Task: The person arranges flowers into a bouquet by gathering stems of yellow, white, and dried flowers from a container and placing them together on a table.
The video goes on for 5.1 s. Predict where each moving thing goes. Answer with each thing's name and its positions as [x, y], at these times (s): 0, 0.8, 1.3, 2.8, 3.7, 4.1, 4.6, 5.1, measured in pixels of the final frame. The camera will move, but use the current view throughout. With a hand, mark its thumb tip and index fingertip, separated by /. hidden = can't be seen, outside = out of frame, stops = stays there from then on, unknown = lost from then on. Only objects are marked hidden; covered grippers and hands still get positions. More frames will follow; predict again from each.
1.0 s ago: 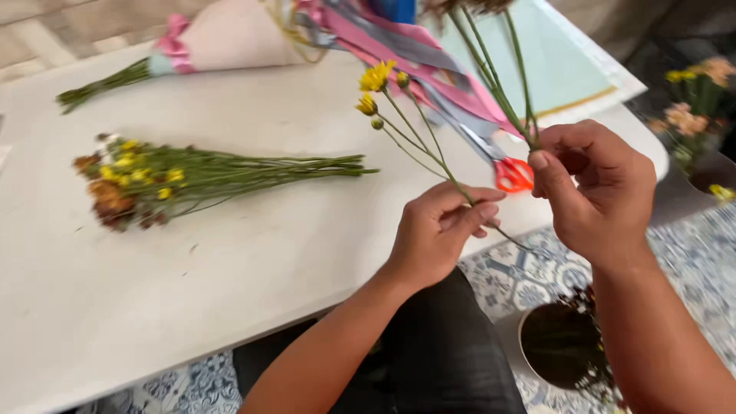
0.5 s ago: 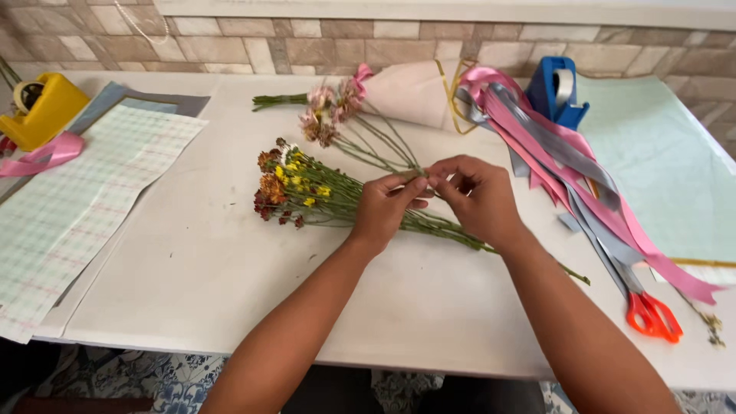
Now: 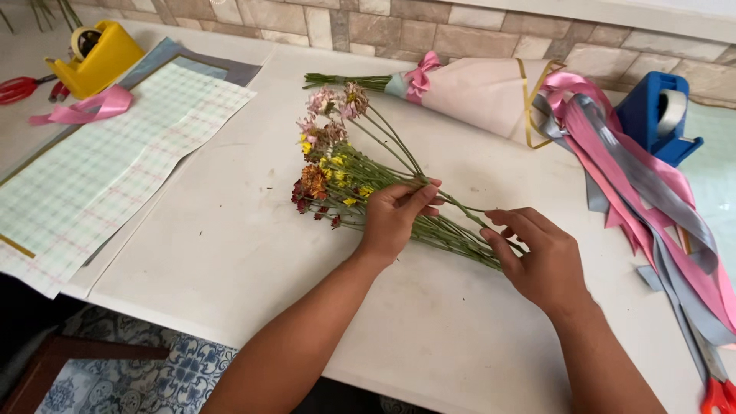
yellow flower sprig: [362, 170] [378, 180] [365, 175] [362, 179] hidden hidden hidden hidden
pale pink flower stem: [416, 174] [435, 187] [437, 181] [394, 175] hidden hidden hidden hidden
bunch of mixed flowers: [374, 205] [374, 205] [374, 205] [374, 205] [376, 196] [391, 200] [405, 163] [376, 163]
left hand: [435, 188]/[439, 184] [435, 195]/[438, 193] [415, 184]/[421, 182] [421, 187]/[431, 199] [465, 240]/[474, 227] [478, 252]/[486, 249] [464, 224]/[467, 222] [451, 214]/[447, 184]
right hand: [487, 230]/[484, 215] [488, 233]/[487, 229] [489, 229]/[496, 217] [481, 231]/[479, 221] [470, 264]/[471, 234] [496, 261]/[497, 238] [492, 242]/[501, 221] [471, 241]/[475, 215]

